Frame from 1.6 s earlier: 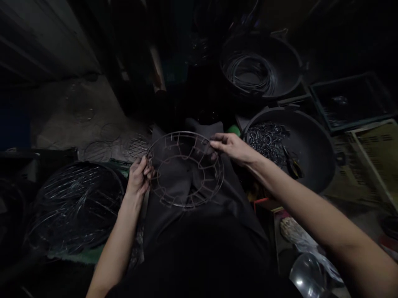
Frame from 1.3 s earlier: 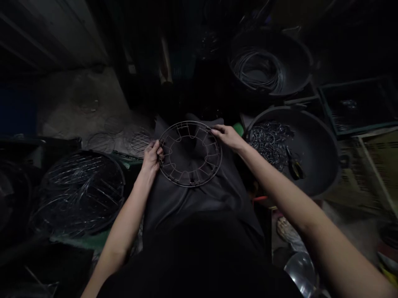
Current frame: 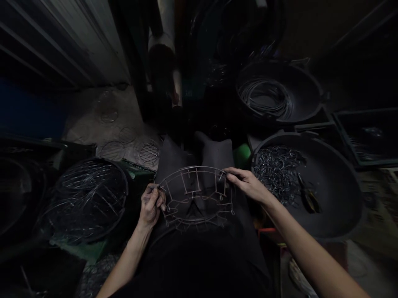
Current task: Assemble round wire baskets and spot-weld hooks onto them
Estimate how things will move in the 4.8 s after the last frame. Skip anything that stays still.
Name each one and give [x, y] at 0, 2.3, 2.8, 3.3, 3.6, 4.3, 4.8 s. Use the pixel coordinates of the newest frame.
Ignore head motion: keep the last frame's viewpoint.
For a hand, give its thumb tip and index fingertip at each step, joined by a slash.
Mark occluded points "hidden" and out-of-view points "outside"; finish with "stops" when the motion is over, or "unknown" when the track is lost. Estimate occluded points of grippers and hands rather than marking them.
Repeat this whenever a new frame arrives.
round wire basket frame: [195, 197] [199, 169] [199, 172] [201, 172] [199, 173] [194, 177] [193, 179]
left hand: [158, 188]/[159, 188] [209, 214]/[216, 200] [207, 212]/[214, 200] [208, 218]/[215, 210] [156, 164]/[157, 159] [167, 153]/[170, 152] [163, 160]/[170, 160]
right hand: [226, 174]/[218, 173] [226, 154]/[220, 152] [228, 163]/[222, 156] [229, 177]/[228, 164] [229, 173]/[227, 165] [225, 165]/[225, 165] [204, 146]/[200, 147]

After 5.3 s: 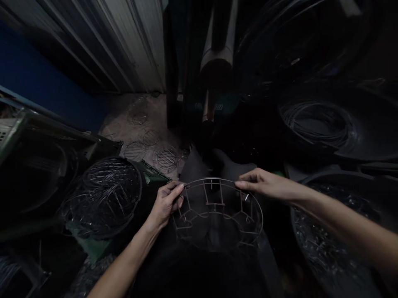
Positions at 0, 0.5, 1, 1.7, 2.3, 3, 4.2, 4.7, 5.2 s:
round wire basket frame: [216, 214] [209, 216] [194, 213] [192, 211] [195, 211] [196, 218] [205, 236] [201, 242] [208, 244]
left hand: [183, 185]/[183, 189] [200, 175]/[191, 184] [174, 170]/[166, 182] [174, 172]/[166, 182] [179, 178]/[175, 176] [173, 177]/[169, 187] [179, 196]/[189, 191] [181, 206]/[192, 201] [182, 207]/[191, 204]
right hand: [231, 183]/[240, 195] [218, 180]/[216, 184] [230, 201]/[223, 182] [226, 196]/[218, 191] [227, 197]/[220, 189] [224, 200]/[225, 205] [215, 203]/[205, 192] [231, 232]/[213, 197] [233, 230]/[212, 200]

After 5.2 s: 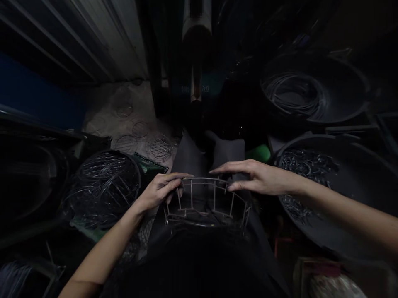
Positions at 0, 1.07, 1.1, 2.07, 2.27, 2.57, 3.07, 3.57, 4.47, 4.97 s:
round wire basket frame: [207, 205] [200, 178] [200, 178] [200, 178] [200, 178] [203, 176] [203, 172] [203, 171] [204, 171] [206, 172]
round wire grate with parallel bars: hidden hidden hidden [103, 190] [139, 182] [203, 167] [203, 168] [203, 166] [203, 167] [205, 169]
left hand: [181, 180]/[189, 178] [163, 166]/[165, 162] [155, 168]/[157, 163] [69, 194]/[75, 198] unknown
right hand: [225, 187]/[207, 170] [226, 175]/[224, 178] unknown

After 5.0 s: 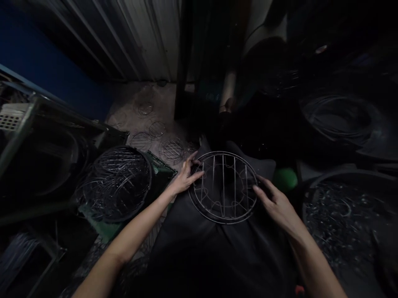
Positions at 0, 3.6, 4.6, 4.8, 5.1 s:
round wire basket frame: [224, 188] [235, 173] [229, 135] [231, 133] [231, 131]
round wire grate with parallel bars: [225, 185] [236, 169] [228, 132] [231, 130] [230, 128]
left hand: [201, 172]/[196, 152] [216, 176]/[226, 153] [206, 147]/[218, 123] [206, 145]/[218, 121] [208, 145]/[218, 120]
right hand: [253, 185]/[252, 175] [313, 212]/[316, 212] [233, 151]/[219, 143] [236, 148]/[222, 141] [237, 144]/[224, 137]

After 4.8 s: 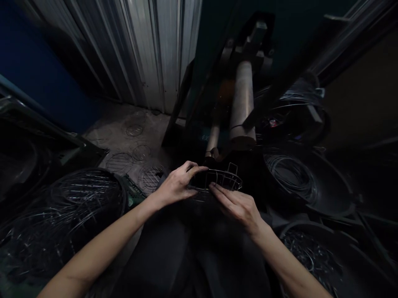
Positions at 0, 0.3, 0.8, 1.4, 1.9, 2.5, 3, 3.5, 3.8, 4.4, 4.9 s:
round wire basket frame: [217, 180] [217, 178] [219, 176] [219, 174] [217, 175] [217, 175] [219, 174] stops
round wire grate with parallel bars: [217, 178] [217, 176] [219, 175] [219, 172] [217, 173] [217, 172] [219, 171] stops
small wire hook: [215, 179] [216, 176] [217, 175] [219, 174] [219, 178] [214, 175] [216, 175] [217, 172] stops
left hand: [194, 188]/[207, 168] [196, 188]/[207, 167] [197, 187]/[208, 166] [199, 185]/[208, 165] [200, 184]/[208, 166] [201, 183]/[209, 165] [201, 183]/[210, 164] [200, 182]/[209, 164] stops
right hand: [220, 196]/[209, 187] [222, 193]/[211, 184] [226, 192]/[215, 186] [222, 188]/[216, 178] [221, 184]/[219, 184] [216, 184]/[214, 182] [218, 183]/[217, 181] [219, 181]/[219, 182] [218, 181]/[218, 183] [217, 178]/[219, 179] [217, 178]/[218, 179]

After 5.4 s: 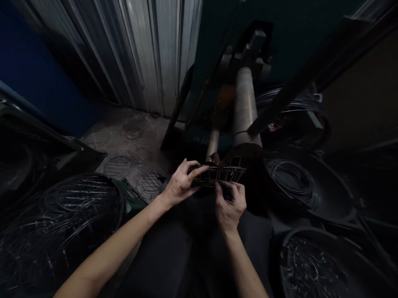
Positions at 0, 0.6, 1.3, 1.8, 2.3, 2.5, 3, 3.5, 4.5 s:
round wire basket frame: [218, 175] [218, 174] [209, 173] [219, 221] [223, 223] [221, 222] [223, 203] [221, 183] [218, 177]
round wire grate with parallel bars: [218, 173] [218, 172] [210, 170] [220, 218] [223, 220] [221, 219] [224, 200] [221, 180] [218, 174]
small wire hook: hidden hidden hidden hidden [260, 260] [230, 234] [224, 199] [221, 181] [218, 175]
left hand: [200, 184]/[208, 166] [198, 180]/[208, 166] [191, 182]/[188, 164] [203, 224]/[210, 201] [198, 226]/[212, 200] [201, 228]/[214, 206] [202, 210]/[216, 192] [202, 192]/[213, 175] [200, 185]/[211, 167]
right hand: [218, 183]/[218, 183] [217, 182]/[217, 182] [288, 282]/[290, 283] outside [257, 264]/[253, 261] [235, 244]/[232, 246] [223, 207]/[222, 206] [219, 188]/[218, 187] [217, 181]/[217, 180]

